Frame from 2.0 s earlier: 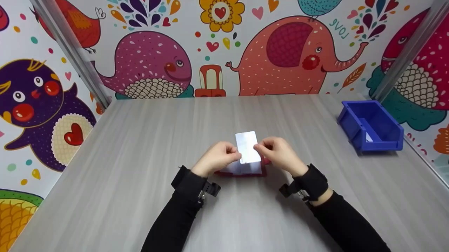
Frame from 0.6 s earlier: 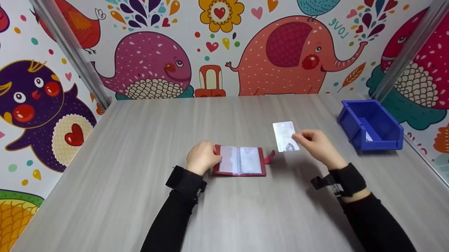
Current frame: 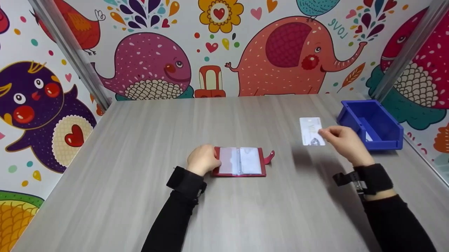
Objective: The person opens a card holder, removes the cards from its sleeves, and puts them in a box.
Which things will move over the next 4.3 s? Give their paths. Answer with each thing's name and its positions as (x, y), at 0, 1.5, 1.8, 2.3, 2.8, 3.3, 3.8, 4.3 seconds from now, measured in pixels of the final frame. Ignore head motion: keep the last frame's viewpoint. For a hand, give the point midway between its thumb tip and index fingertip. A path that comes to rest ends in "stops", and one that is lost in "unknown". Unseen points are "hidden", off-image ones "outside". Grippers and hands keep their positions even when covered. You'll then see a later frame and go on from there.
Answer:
white VIP card: (312, 132) (363, 119) (374, 118) (382, 122) (368, 134) stops
right hand: (320, 137) (374, 127) (386, 127) (397, 128) (390, 130) (381, 123) (357, 119) (332, 123)

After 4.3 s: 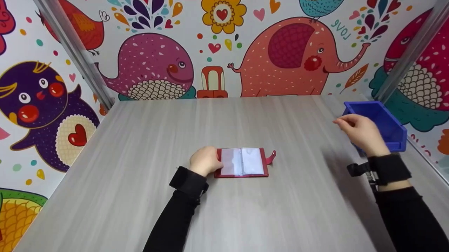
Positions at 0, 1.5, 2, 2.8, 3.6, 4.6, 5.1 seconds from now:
right hand: (335, 124) (279, 145) (266, 150) (258, 154) (259, 156) (258, 161) (256, 164)

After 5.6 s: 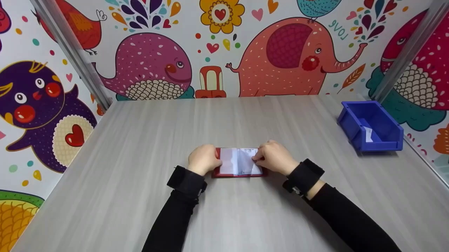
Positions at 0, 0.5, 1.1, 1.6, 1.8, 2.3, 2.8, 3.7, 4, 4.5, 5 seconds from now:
left hand: (216, 165) (236, 159) (248, 167) (251, 172) (251, 171) (247, 170) (246, 168) (234, 164) (227, 165) (221, 168) (219, 170)

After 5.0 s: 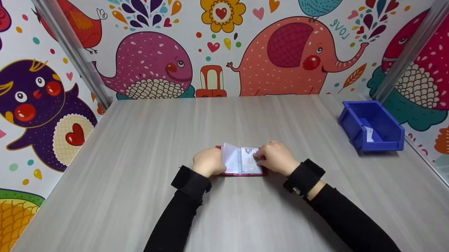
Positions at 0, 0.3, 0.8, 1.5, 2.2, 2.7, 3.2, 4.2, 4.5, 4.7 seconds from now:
left hand: (219, 169) (219, 170) (219, 171) (218, 169) (218, 169) (219, 169) (219, 169) (219, 169) (223, 167) (230, 164)

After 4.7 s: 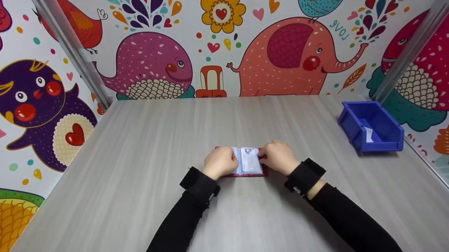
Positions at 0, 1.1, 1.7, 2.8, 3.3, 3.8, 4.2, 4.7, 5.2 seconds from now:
white VIP card: (250, 160) (250, 160) (250, 160) (250, 160) (250, 159) (247, 158) (245, 158) (243, 157) (240, 157)
left hand: (230, 165) (236, 167) (240, 167) (240, 167) (239, 166) (236, 165) (234, 165) (231, 164) (227, 163)

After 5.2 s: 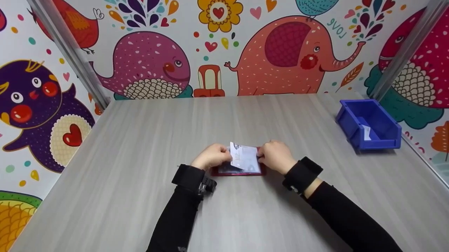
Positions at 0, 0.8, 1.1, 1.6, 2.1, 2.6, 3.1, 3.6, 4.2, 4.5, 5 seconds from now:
white VIP card: (239, 156) (235, 153) (235, 150) (236, 145) (241, 143) (246, 142) (250, 144) (251, 144) (252, 145) (254, 144) (265, 140)
left hand: (226, 162) (223, 160) (224, 158) (225, 155) (230, 154) (235, 153) (238, 155) (240, 158) (241, 159) (241, 159) (228, 156)
right hand: (259, 163) (259, 163) (259, 163) (260, 159) (263, 149) (259, 152) (259, 154) (260, 154) (261, 155) (264, 154) (274, 150)

